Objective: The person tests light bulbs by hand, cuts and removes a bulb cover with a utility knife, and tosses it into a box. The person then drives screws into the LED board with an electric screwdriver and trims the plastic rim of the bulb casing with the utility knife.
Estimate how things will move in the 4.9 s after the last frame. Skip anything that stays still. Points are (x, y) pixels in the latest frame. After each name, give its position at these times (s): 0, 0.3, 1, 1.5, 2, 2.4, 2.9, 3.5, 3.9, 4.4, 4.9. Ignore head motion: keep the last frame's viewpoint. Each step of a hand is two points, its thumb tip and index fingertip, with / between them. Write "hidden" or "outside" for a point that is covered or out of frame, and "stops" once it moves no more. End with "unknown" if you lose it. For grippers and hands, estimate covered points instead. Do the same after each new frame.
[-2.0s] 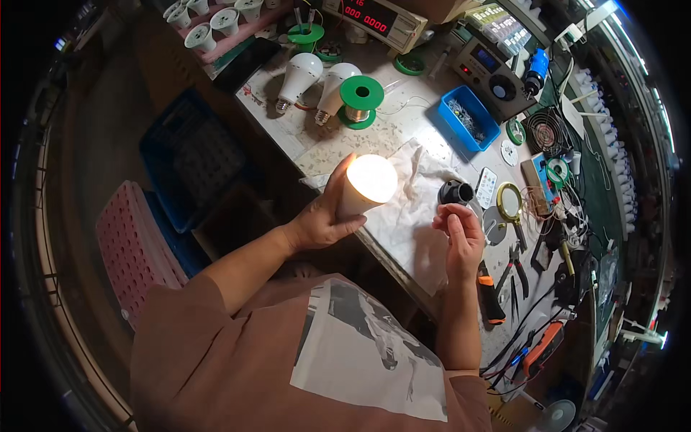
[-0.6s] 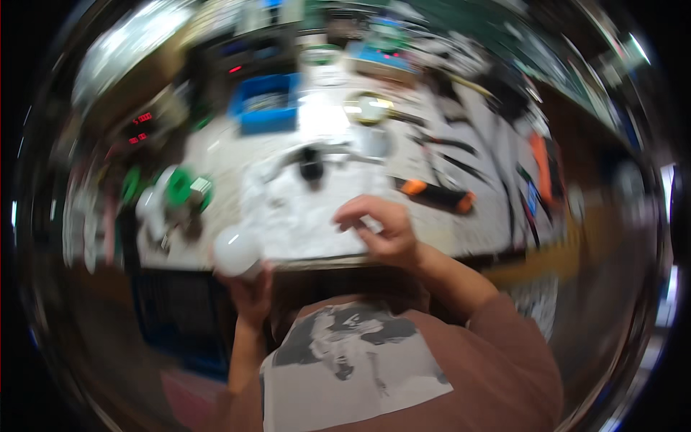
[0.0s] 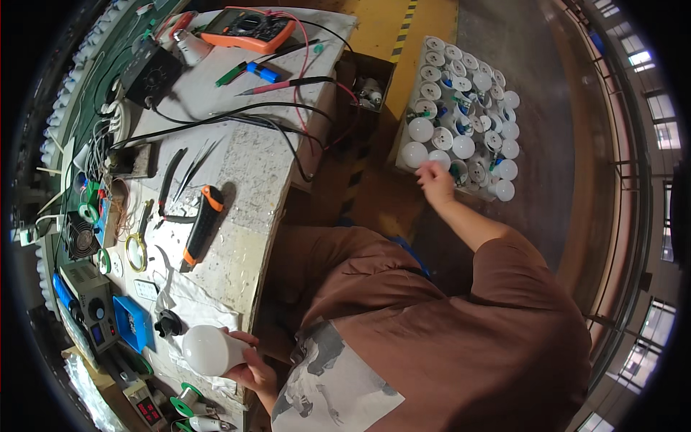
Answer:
white LED light bulb: (215, 351) (250, 341) (236, 351) (197, 369) (198, 367) (198, 370) stops
white LED light bulb: (463, 147) (462, 146) (439, 106) (152, 326) (162, 345) (168, 360) (166, 343) (174, 357) (168, 354) (182, 342) (180, 342)
left hand: (244, 348)/(200, 343) (278, 338)/(225, 336) (267, 353)/(223, 343) (215, 363)/(189, 377) stops
right hand: (421, 169)/(420, 167) (462, 147)/(467, 134) (458, 102)/(447, 78) (133, 289)/(149, 311) (169, 332)/(174, 330) (176, 337)/(184, 343) (190, 339)/(185, 328) (193, 347)/(194, 342) (190, 342)/(194, 338) (216, 337)/(200, 332) (214, 336)/(199, 334)

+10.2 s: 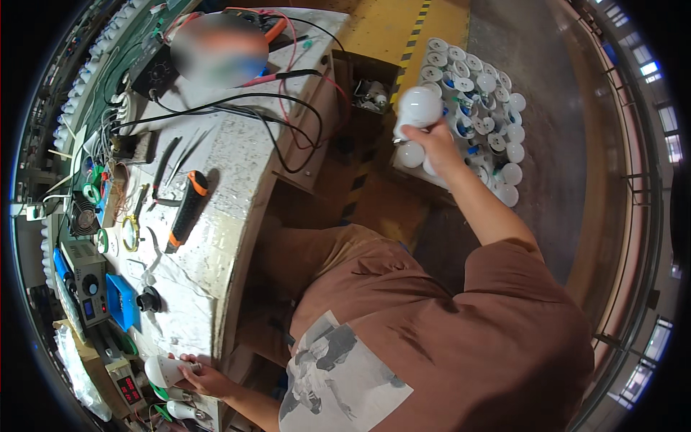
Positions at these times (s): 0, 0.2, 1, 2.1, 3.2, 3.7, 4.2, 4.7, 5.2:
white LED light bulb: (168, 372) (166, 370) (177, 355) (204, 364) (196, 348) stops
white LED light bulb: (417, 111) (471, 126) hidden hidden hidden hidden hidden hidden hidden
black and orange utility knife: (187, 212) (187, 212) (187, 212) (188, 217) (184, 331) (193, 332) stops
left hand: (185, 361)/(178, 359) (185, 361)/(175, 359) (201, 353)/(178, 353) (203, 382)/(206, 354) (215, 345)/(184, 360) (219, 345)/(184, 360) stops
right hand: (400, 132)/(406, 109) (456, 133)/(470, 117) (474, 147)/(481, 139) (189, 231)/(168, 228) (186, 341)/(184, 330) (193, 340)/(190, 328) unknown

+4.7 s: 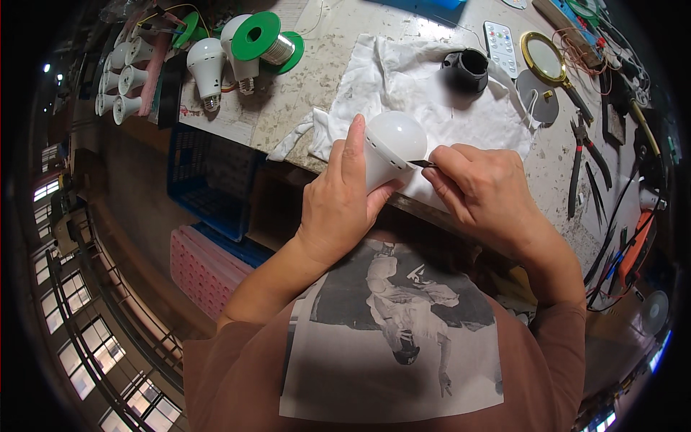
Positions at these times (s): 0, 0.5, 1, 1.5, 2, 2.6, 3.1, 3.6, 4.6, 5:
black and orange utility knife: (426, 166) (425, 167) (416, 162) (416, 165) (413, 155) (414, 154) (416, 157) (415, 157) (409, 162) (401, 163)

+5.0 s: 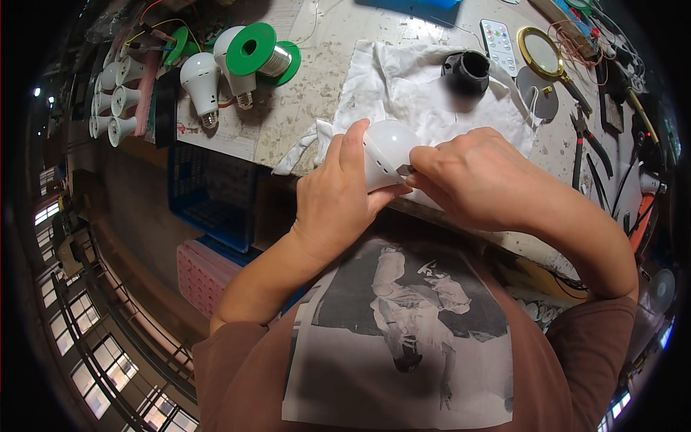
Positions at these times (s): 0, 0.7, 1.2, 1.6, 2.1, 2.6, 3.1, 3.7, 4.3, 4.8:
right hand: (419, 186)/(433, 177) (418, 182)/(428, 178) (420, 178)/(429, 172) (424, 178)/(432, 172) (433, 179)/(436, 169) (424, 183)/(434, 173) (430, 186)/(438, 179) (427, 192)/(435, 185) (421, 181)/(434, 180) (438, 186)/(438, 177)

